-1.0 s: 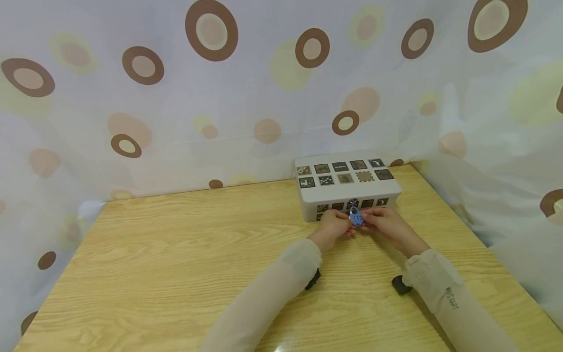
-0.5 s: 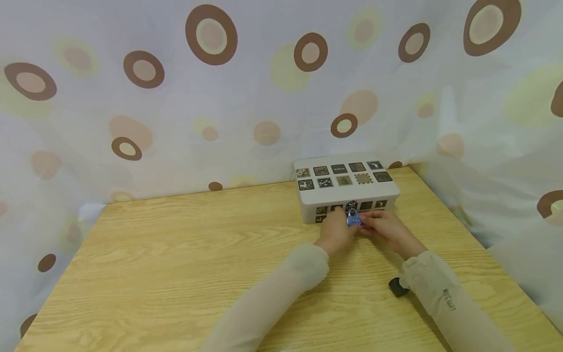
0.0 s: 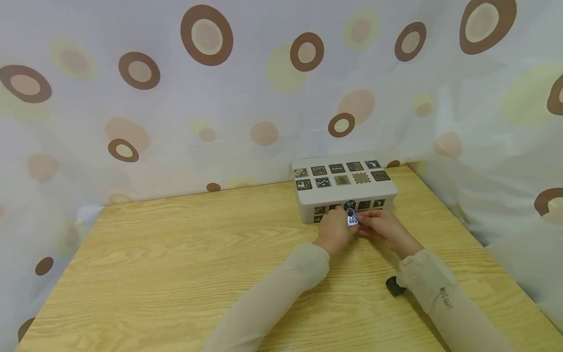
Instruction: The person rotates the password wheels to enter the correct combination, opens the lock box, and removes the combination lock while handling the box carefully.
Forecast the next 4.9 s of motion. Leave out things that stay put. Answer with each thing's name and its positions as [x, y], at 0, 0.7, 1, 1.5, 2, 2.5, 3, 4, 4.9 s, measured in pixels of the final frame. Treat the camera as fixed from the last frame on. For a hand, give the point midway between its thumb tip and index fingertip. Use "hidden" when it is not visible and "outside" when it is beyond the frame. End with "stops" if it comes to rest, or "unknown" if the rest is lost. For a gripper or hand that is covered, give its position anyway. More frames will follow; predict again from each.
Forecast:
blue combination padlock: [352, 219] [352, 219] [351, 219] [351, 218] [351, 217] [352, 217] [353, 217] [340, 225] [308, 237]
left hand: [354, 220] [355, 220] [356, 221] [356, 222] [350, 218] [350, 217] [350, 219] [337, 224] [308, 235]
right hand: [359, 216] [359, 216] [359, 216] [357, 216] [356, 217] [357, 219] [356, 220] [350, 224] [317, 231]

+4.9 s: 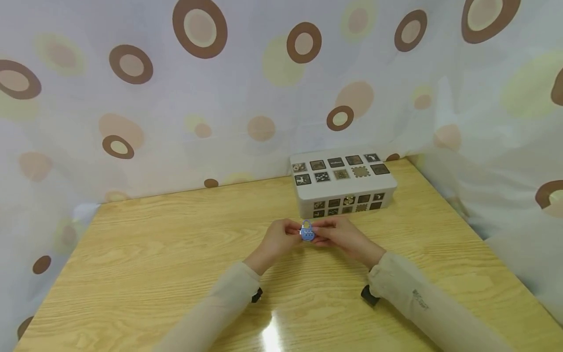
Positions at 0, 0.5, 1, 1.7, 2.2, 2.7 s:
blue combination padlock: [307, 233] [288, 231] [275, 229] stops
left hand: [307, 231] [291, 230] [280, 229] stops
right hand: [316, 227] [300, 227] [287, 226] stops

